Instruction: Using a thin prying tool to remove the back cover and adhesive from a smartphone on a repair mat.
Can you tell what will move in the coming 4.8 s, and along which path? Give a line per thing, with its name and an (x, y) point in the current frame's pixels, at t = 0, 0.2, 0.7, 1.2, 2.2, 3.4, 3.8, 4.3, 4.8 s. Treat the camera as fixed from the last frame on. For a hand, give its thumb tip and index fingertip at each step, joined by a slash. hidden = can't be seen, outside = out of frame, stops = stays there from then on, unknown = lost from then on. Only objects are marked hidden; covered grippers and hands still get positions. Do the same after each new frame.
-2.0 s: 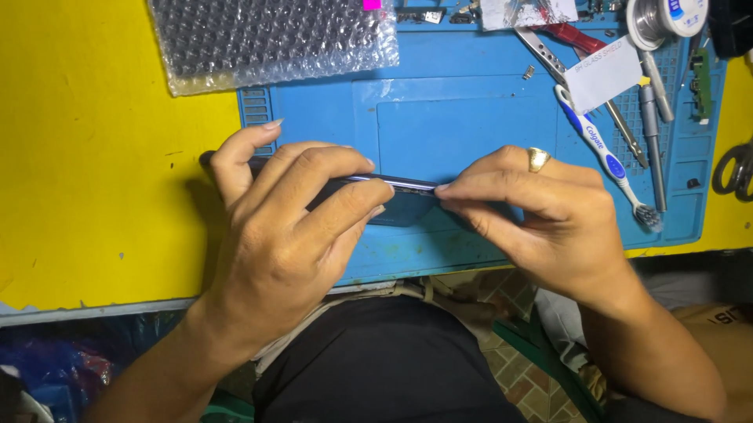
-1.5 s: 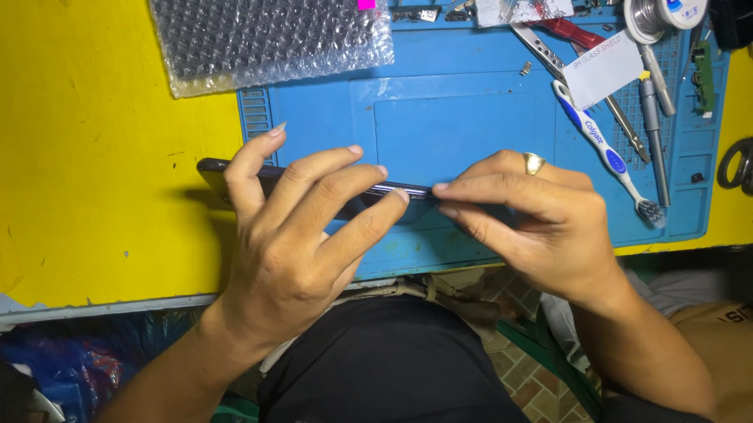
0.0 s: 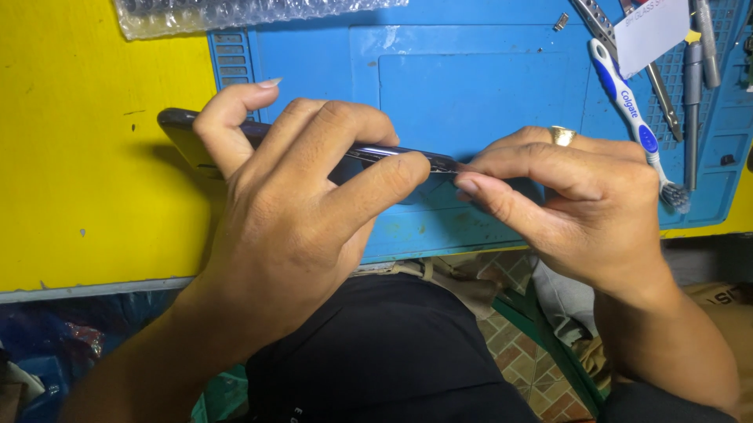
dark blue smartphone: (312, 150) (309, 151) (308, 151) (309, 174) (307, 169) (304, 182) (303, 185) (308, 178) (303, 177)
thin metal razor blade: (454, 173) (455, 177) (451, 181) (444, 204) (439, 205) (437, 211) hidden hidden hidden
left hand: (391, 139)/(418, 177) (386, 144)/(416, 178) (372, 146)/(412, 178) (398, 163)/(413, 201) (382, 163)/(409, 203) (381, 177)/(407, 211) (435, 201)/(405, 232) (449, 195)/(400, 226) (450, 192)/(396, 229)
right hand: (460, 188)/(469, 176) (466, 192)/(471, 180) (456, 194)/(466, 189) (455, 217)/(462, 208) (449, 211)/(451, 199) (441, 222)/(443, 208) (444, 217)/(449, 211) (446, 216)/(450, 205) (441, 214)/(447, 212)

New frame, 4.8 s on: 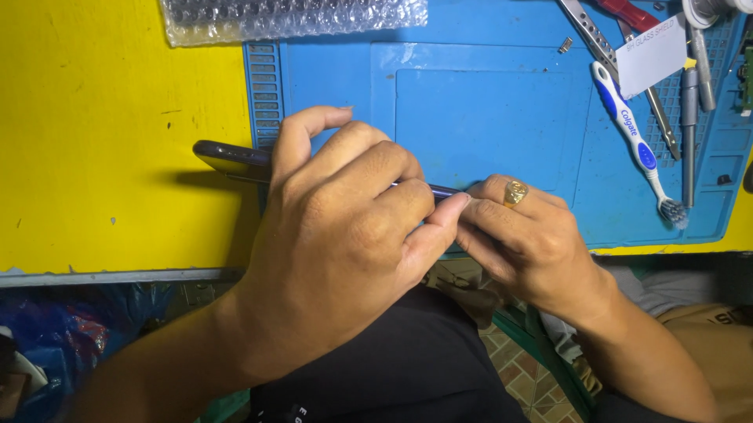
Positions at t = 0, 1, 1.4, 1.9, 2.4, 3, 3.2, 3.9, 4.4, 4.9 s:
dark blue smartphone: (329, 175) (339, 163) (498, 121) (490, 113) (485, 124) (493, 127) (485, 117) (493, 116) (512, 179) (518, 186)
thin metal razor blade: hidden (467, 202) (641, 185) (601, 176) (596, 191) (594, 195) (569, 195) (600, 175) (544, 228) (540, 240)
left hand: (462, 194)/(412, 225) (471, 197)/(425, 196) (484, 157)/(444, 80) (534, 173)/(515, 98) (542, 174)/(532, 155) (548, 172)/(537, 159) (531, 170)/(519, 157) (593, 188)/(520, 139) (581, 243)/(544, 205) (571, 258)/(539, 207)
right hand: (451, 218)/(456, 216) (468, 220)/(475, 215) (609, 188)/(653, 200) (599, 207)/(619, 197) (617, 227)/(636, 219) (593, 218)/(618, 217) (583, 230)/(603, 225) (626, 192)/(608, 217) (546, 237)/(552, 224) (548, 253)/(556, 222)

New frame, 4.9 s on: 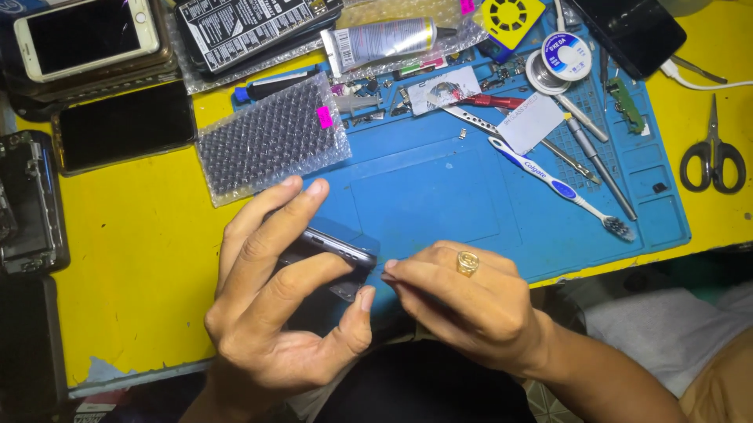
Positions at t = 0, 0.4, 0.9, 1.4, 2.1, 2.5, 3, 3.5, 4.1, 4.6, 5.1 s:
thin metal razor blade: (387, 277) (387, 268) (388, 266) (391, 268) (390, 263) (391, 262) (388, 263) (387, 258) (384, 263) stops
left hand: (366, 283)/(348, 261) (361, 286)/(350, 259) (358, 285)/(350, 257) (369, 258)/(348, 255) (363, 261)/(347, 255) (359, 262)/(345, 256) (358, 264)/(344, 257) (362, 263)/(346, 253) (369, 269)/(336, 270) (369, 266)/(338, 267) (366, 265)/(341, 262)
right hand: (397, 285)/(392, 265) (396, 274)/(391, 259) (396, 271)/(392, 259) (399, 273)/(395, 258) (400, 270)/(393, 253) (399, 268)/(394, 251) (398, 271)/(391, 252) (394, 264)/(388, 251) stops

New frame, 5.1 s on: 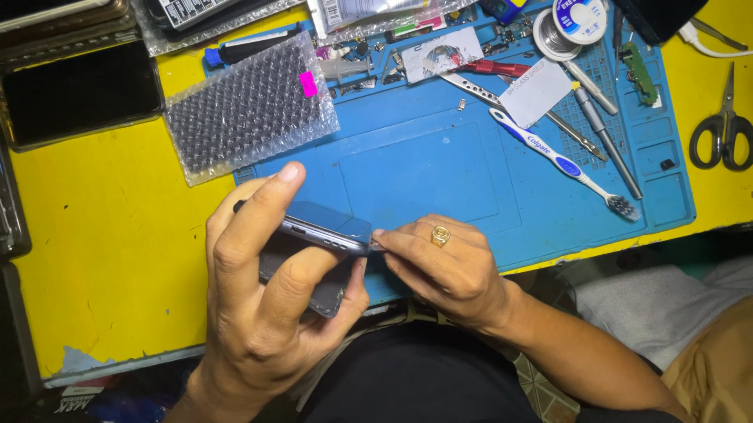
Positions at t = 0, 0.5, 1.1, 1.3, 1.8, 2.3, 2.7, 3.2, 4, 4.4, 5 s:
dark blue smartphone: (311, 237) (310, 237) (311, 237) (312, 237) (307, 241) (309, 242) (309, 241) (307, 235) (294, 294) (293, 302) (322, 284)
thin metal razor blade: (375, 244) (378, 245) (378, 245) (379, 241) (380, 244) (381, 243) (383, 243) (384, 243) (455, 221) (410, 271) (384, 278)
left hand: (359, 251)/(330, 249) (355, 251)/(330, 251) (355, 249)/(331, 246) (354, 251)/(333, 247) (347, 248)/(329, 247) (348, 249)/(331, 248) (342, 245)/(332, 246) (357, 236)/(335, 233) (286, 321)/(307, 306) (316, 335)/(325, 333) (346, 338)/(347, 321)
right hand: (385, 250)/(378, 234) (389, 251)/(382, 238) (384, 250)/(380, 237) (385, 244)/(378, 232) (385, 247)/(381, 235) (388, 244)/(384, 235) (386, 244)/(379, 232) (390, 246)/(386, 236) (443, 252)/(441, 213) (414, 271)/(406, 262) (393, 277)/(387, 267)

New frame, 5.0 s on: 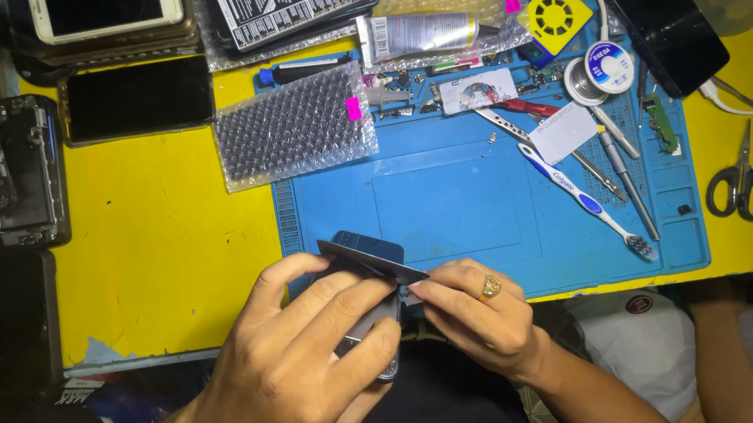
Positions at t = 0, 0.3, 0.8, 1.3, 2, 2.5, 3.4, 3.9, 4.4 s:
dark blue smartphone: (365, 296) (364, 291) (364, 290) (363, 288) (359, 288) (358, 290) (357, 295) (372, 263) (357, 276)
thin metal razor blade: (413, 295) (410, 290) (410, 286) (406, 287) (409, 275) (409, 276) (411, 276) (412, 263) (406, 270)
left hand: (386, 349)/(386, 334) (381, 341)/(381, 330) (382, 343)/(379, 325) (383, 341)/(381, 324) (380, 339)/(375, 327) (381, 336)/(375, 322) (378, 342)/(387, 283) (395, 327)/(405, 237) (384, 315)/(390, 288)
right hand: (422, 295)/(416, 285) (422, 289)/(417, 279) (423, 288)/(417, 277) (418, 291)/(412, 277) (421, 280)/(416, 266) (421, 281)/(414, 264) (416, 277)/(416, 265) (419, 267)/(417, 255) (417, 274)/(415, 259)

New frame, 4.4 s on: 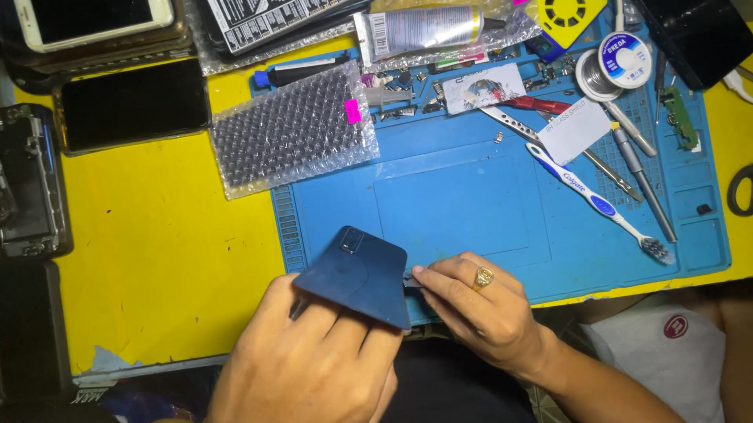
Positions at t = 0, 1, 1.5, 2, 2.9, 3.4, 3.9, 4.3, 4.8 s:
dark blue smartphone: (359, 291) (365, 277) (367, 272) (368, 270) (366, 270) (341, 277) (350, 239) (320, 289) (325, 286)
thin metal razor blade: (411, 281) (414, 276) (414, 271) (412, 269) (411, 264) (459, 262) (449, 186) (431, 259) (413, 275)
left hand: (387, 332)/(394, 304) (388, 326)/(381, 328) (391, 328)/(384, 322) (392, 332)/(388, 313) (393, 327)/(389, 306) (356, 329)/(324, 344) (304, 306)/(367, 244) (324, 296)/(333, 303) (383, 286)/(337, 295)
right hand: (422, 284)/(419, 269) (424, 281)/(423, 270) (424, 276)/(421, 264) (421, 273)/(419, 259) (419, 267)/(416, 255) (463, 277)/(462, 269) (445, 199)/(443, 200) (430, 273)/(429, 268) (424, 285)/(423, 276)

